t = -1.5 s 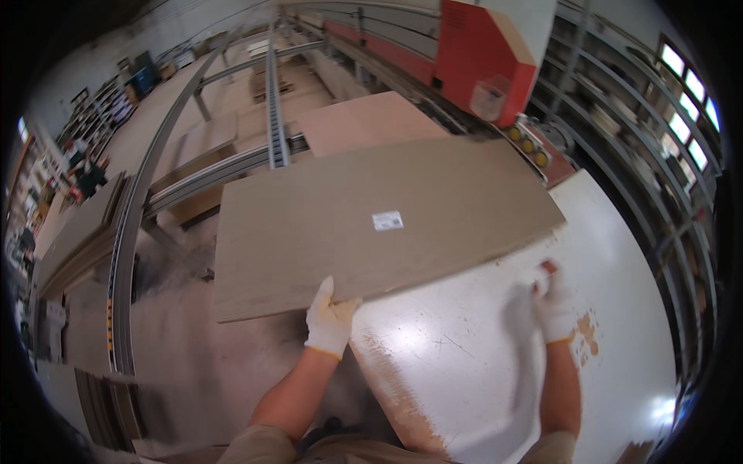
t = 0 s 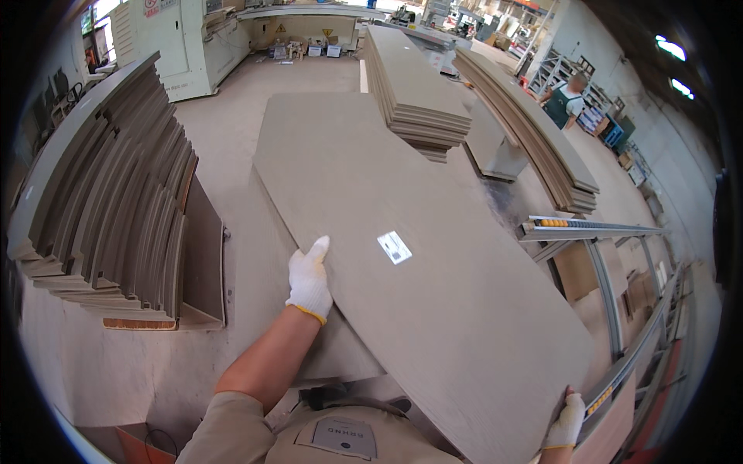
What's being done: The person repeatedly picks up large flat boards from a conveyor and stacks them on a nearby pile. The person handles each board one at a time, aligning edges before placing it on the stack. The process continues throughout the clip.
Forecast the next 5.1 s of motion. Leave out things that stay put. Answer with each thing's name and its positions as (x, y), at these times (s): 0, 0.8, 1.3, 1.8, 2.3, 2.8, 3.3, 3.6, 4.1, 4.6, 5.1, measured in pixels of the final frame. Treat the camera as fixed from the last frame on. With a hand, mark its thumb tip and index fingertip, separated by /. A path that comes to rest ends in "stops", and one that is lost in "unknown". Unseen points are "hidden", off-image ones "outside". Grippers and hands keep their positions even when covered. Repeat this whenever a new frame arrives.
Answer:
large grey-brown labelled board with cut corner: (412, 261) (356, 212) hidden hidden hidden (345, 211) stops
bundle of narrow grey-brown labelled boards: hidden hidden hidden hidden hidden hidden hidden hidden outside (347, 449) (338, 249)
left hand: (327, 237)/(323, 240) (320, 212)/(309, 189) outside outside unknown
right hand: (570, 392)/(566, 390) (457, 409)/(453, 403) unknown

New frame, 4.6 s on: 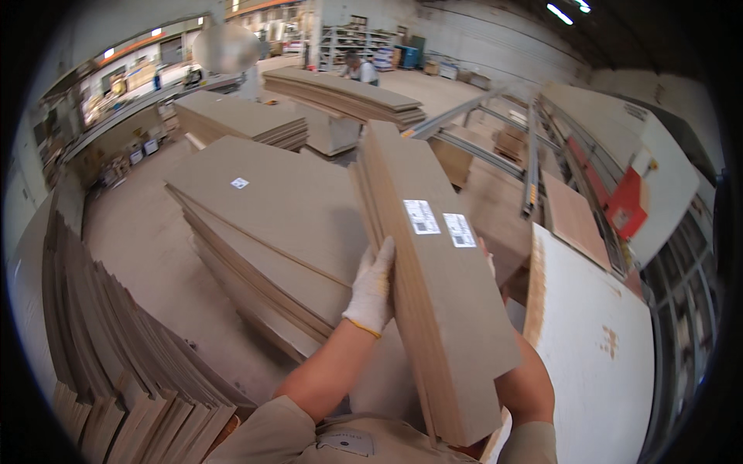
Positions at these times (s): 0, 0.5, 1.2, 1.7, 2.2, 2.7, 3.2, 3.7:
bundle of narrow grey-brown labelled boards: (432, 267) (311, 215) (272, 198) (272, 197) (272, 197) (272, 197) hidden hidden
left hand: (390, 239)/(392, 235) (266, 210)/(275, 211) (226, 209)/(232, 203) (203, 223)/(194, 219) (330, 99)/(320, 88) (350, 101)/(341, 96) (298, 105)/(290, 107) (312, 110)/(306, 113)
right hand: (477, 239)/(437, 238) (326, 178)/(302, 194) (271, 166)/(258, 182) (296, 162)/(294, 166) (406, 135)/(407, 137) (397, 142)/(398, 142) (407, 145)/(406, 146) (412, 149)/(409, 147)

